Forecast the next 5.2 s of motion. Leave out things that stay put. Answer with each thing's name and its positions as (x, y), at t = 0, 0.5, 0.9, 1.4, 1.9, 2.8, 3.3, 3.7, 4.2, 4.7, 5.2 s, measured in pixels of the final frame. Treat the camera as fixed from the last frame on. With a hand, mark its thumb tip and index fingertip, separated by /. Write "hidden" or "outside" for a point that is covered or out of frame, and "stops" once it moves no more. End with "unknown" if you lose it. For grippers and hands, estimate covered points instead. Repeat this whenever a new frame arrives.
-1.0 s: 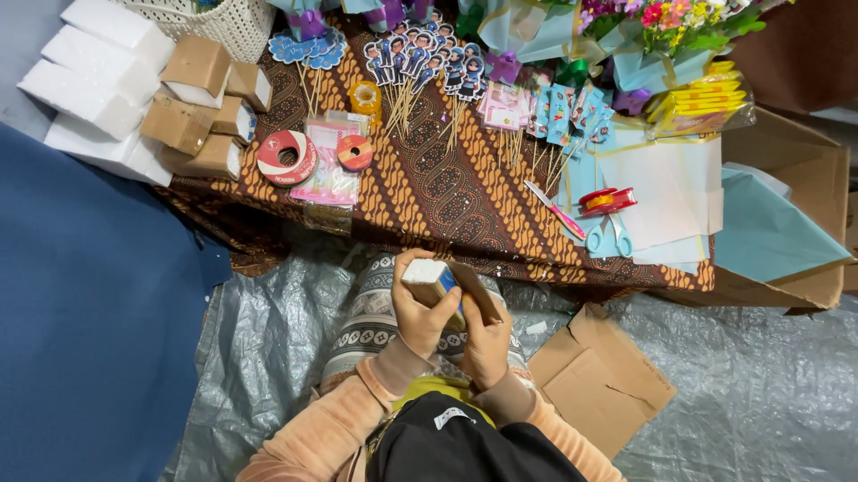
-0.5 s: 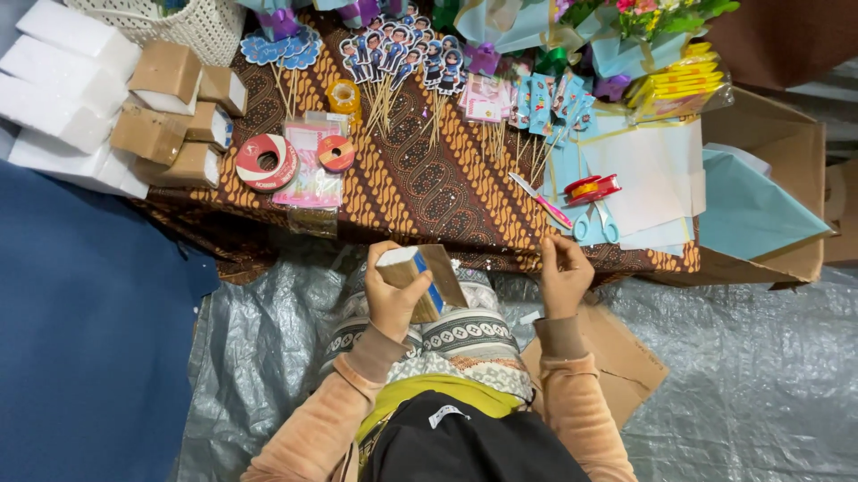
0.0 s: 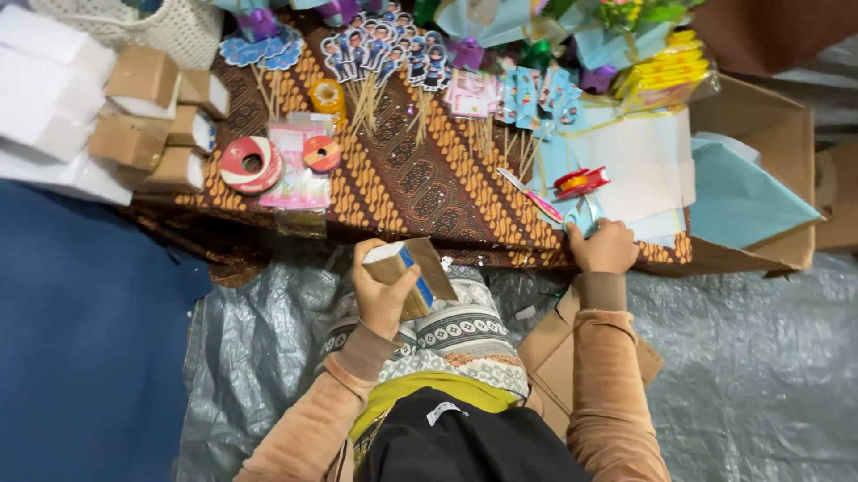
cardboard-wrapped foam block with blue stripe: (406, 277) (389, 284) (376, 288) (421, 309) (427, 309) (400, 270) (405, 268) (404, 268) (409, 268) (411, 269) (421, 276)
scissors with light blue handles: (586, 212) (583, 219) (682, 230) (462, 263) (457, 289) (443, 343) (445, 342) (441, 346) (445, 343) (451, 343) (454, 344)
left hand: (421, 267)/(391, 245) (403, 271)/(368, 253) (396, 278)/(360, 258) (442, 299)/(416, 264) (450, 300)/(429, 262) (411, 250)/(377, 229) (407, 248)/(382, 232) (409, 248)/(380, 232) (414, 250)/(387, 232) (415, 251)/(388, 235) (425, 260)/(397, 238)
right hand: (570, 227)/(598, 226) (585, 227)/(615, 249) (664, 247)/(687, 251) (449, 295)/(445, 280) (443, 303)/(445, 277) (435, 357)/(446, 343) (456, 360)/(442, 355) (442, 360)/(437, 354) (443, 358)/(444, 354) (443, 358)/(462, 359) (443, 357)/(462, 355)

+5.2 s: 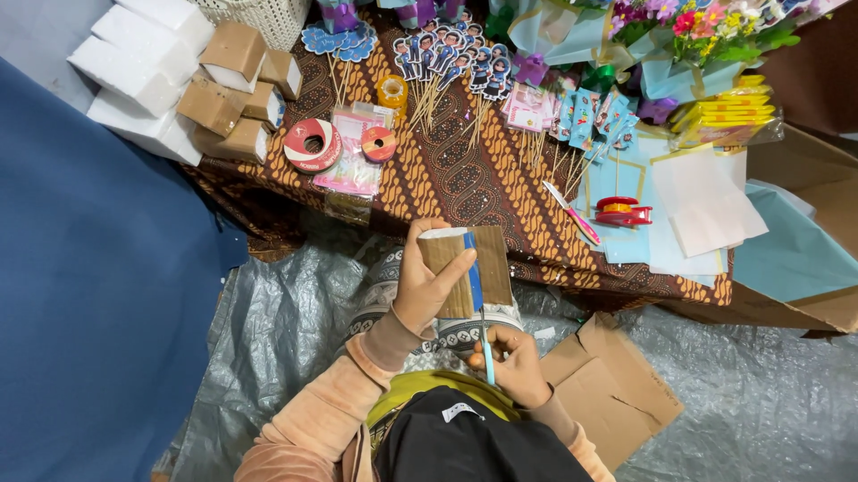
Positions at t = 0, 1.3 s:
cardboard-wrapped foam block with blue stripe: (464, 269) (485, 297)
left hand: (470, 255)/(446, 230) (496, 283)/(473, 257)

